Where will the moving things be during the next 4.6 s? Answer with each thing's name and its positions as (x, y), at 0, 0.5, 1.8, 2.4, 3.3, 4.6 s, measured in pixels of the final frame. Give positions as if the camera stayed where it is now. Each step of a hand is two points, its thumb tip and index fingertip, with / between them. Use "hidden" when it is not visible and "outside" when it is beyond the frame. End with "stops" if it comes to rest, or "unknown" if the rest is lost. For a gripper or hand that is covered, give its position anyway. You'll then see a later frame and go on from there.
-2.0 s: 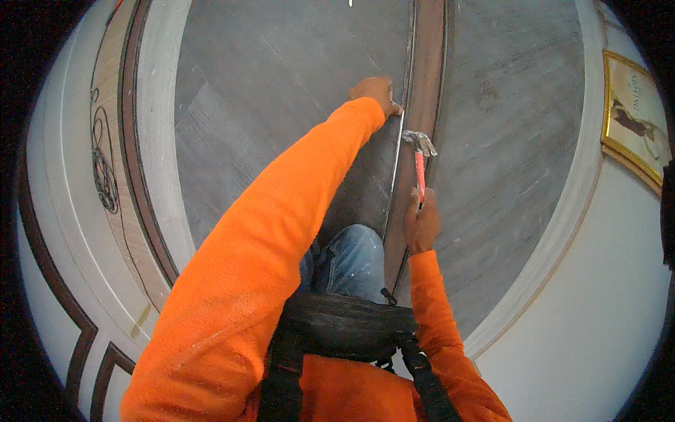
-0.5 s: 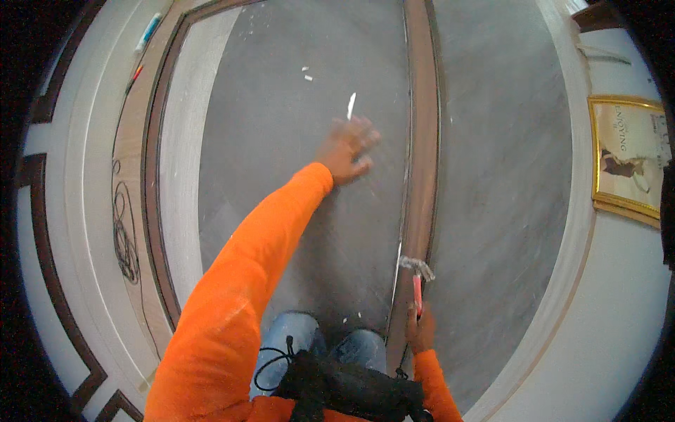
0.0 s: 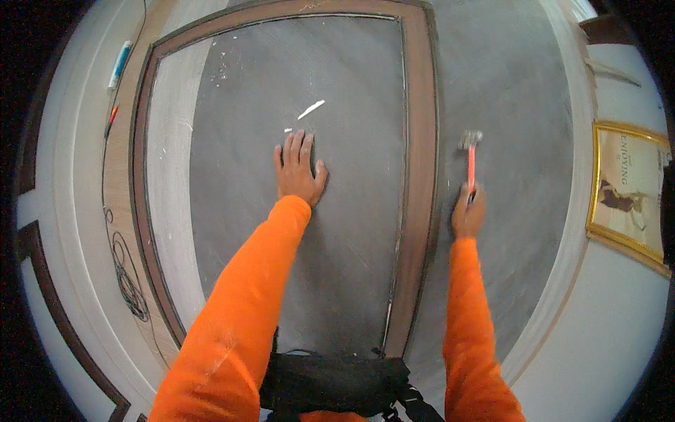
claw hammer with orange and black handle: (471, 176) (474, 115) (475, 126) (431, 38) (441, 52) (426, 204)
left hand: (319, 164)/(309, 136) (316, 180)/(307, 148) (352, 70)/(348, 51) (413, 40)/(386, 8) (407, 41)/(391, 16) (406, 38)/(394, 13)
right hand: (466, 185)/(471, 183) (468, 126)/(481, 122) (475, 132)/(481, 133) (435, 46)/(437, 52) (442, 59)/(443, 61) (423, 210)/(425, 211)

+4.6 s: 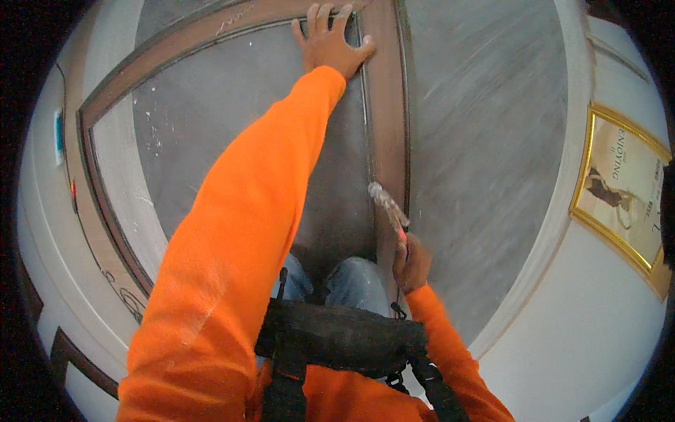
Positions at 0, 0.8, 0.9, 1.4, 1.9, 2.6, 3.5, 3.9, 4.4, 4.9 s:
claw hammer with orange and black handle: (401, 233) outside (427, 2) (378, 148) (210, 49) (181, 68) (71, 172) (75, 191) (77, 217) (77, 217)
left hand: (371, 39)/(352, 5) (369, 43)/(351, 11) (372, 45)/(353, 13) (303, 66)/(283, 37) (156, 168)/(135, 162) (154, 166)/(132, 164) (184, 154)/(169, 145) (199, 150)/(190, 138) (173, 168)/(158, 161) (160, 168)/(140, 162)
right hand: (397, 243)/(400, 237) (436, 11)/(438, 19) (432, 14)/(433, 20) (385, 164)/(388, 165) (231, 56)/(253, 41) (201, 72)/(220, 57) (76, 156)/(78, 161) (78, 190)/(82, 187) (82, 154)/(79, 149) (76, 183)/(79, 173)

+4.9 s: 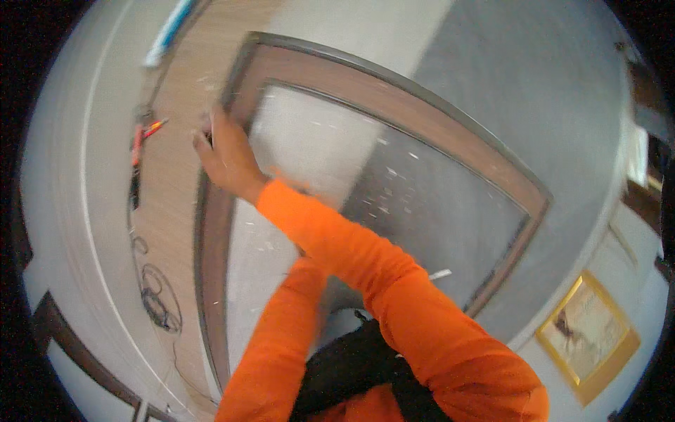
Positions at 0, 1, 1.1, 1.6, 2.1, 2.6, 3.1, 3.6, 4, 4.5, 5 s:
small metal scraper blade: hidden (486, 234) (483, 232) (496, 222) (516, 206) (516, 205) (495, 205) (466, 155) (500, 172) hidden hidden
left hand: (335, 204)/(313, 182) (483, 152)/(474, 139) (488, 154)/(477, 144) (428, 151)/(440, 129) (425, 154)/(437, 127) (428, 160)/(439, 131) (432, 163)/(444, 132) (444, 154)/(451, 126) (446, 153)/(450, 127) (446, 152)/(452, 126) (434, 145)/(438, 115)
right hand: (197, 135)/(205, 123) (486, 234)/(484, 229) (482, 234)/(482, 229) (494, 226)/(489, 223) (520, 208)/(516, 206) (520, 205)/(517, 203) (498, 215)/(494, 210) (482, 168)/(477, 157) (513, 185)/(504, 171) (467, 152)/(458, 142) (460, 144)/(449, 133)

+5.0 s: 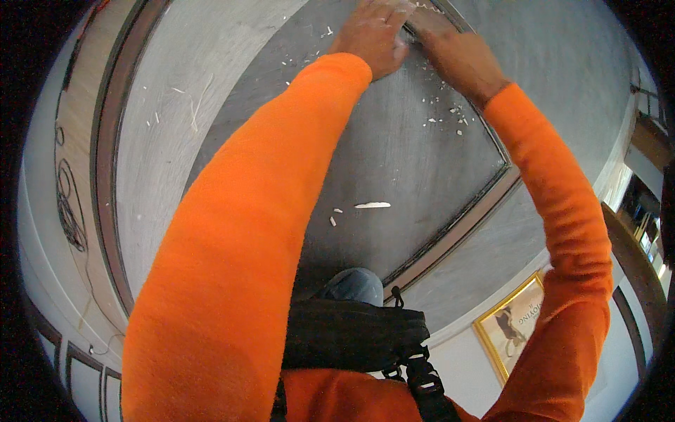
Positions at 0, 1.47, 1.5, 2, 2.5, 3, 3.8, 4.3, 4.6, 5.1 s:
small metal scraper blade: hidden hidden hidden (486, 127) (479, 113) (482, 127) (495, 142) (501, 153) (494, 136) (493, 137)
left hand: (396, 35)/outside (414, 39)/(415, 18) (414, 39)/(415, 18) (415, 39)/(418, 18) (413, 36)/(417, 15) (409, 35)/(411, 13) (412, 38)/(417, 16) unknown
right hand: (433, 44)/(420, 28) (464, 91)/(466, 83) (465, 92)/(466, 83) (498, 141)/(495, 129) (487, 127)/(488, 116) (494, 140)/(493, 130) (503, 157)/(502, 147) (503, 165)/(504, 156) (500, 150)/(500, 139) (502, 153)/(500, 142)

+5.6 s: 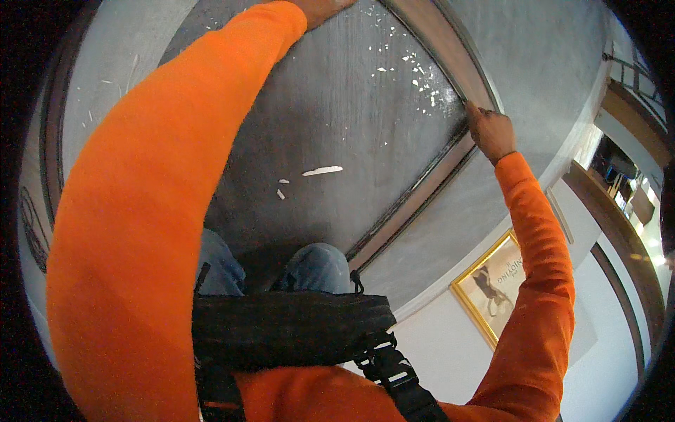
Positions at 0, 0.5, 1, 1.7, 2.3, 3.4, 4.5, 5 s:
small metal scraper blade: (465, 103) (468, 109) (469, 109) (475, 114) (466, 108) (461, 100) stops
right hand: (472, 115)/(470, 104) (478, 121)/(475, 111) (473, 120)/(474, 114) (483, 125)/(480, 116) (472, 122)/(472, 112) (472, 116)/(470, 105) (467, 111)/(465, 101) (461, 110)/(462, 103)

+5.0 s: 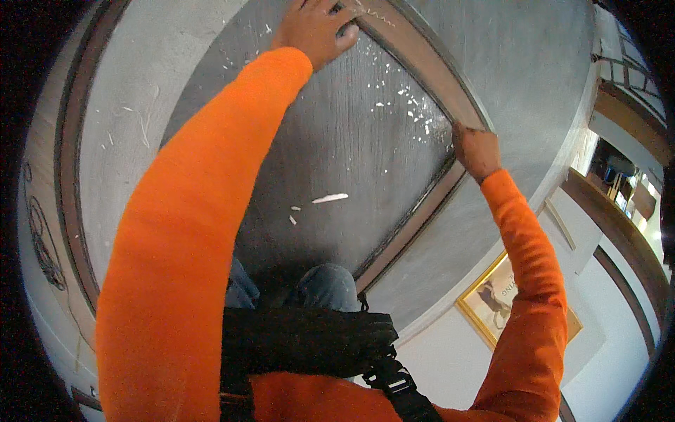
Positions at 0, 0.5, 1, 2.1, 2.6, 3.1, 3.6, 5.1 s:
small metal scraper blade: (454, 123) (401, 214) (370, 242) outside (308, 11) (398, 75) (401, 23) (434, 52)
left hand: (355, 29)/(356, 5) (368, 144)/(381, 122) (423, 145)/(437, 117) outside outside outside outside outside
right hand: (457, 133)/(456, 126) (403, 218)/(392, 219) (375, 248)/(362, 254) outside (322, 23)/(321, 14) (405, 98)/(396, 79) (401, 25)/(404, 27) (445, 58)/(433, 65)

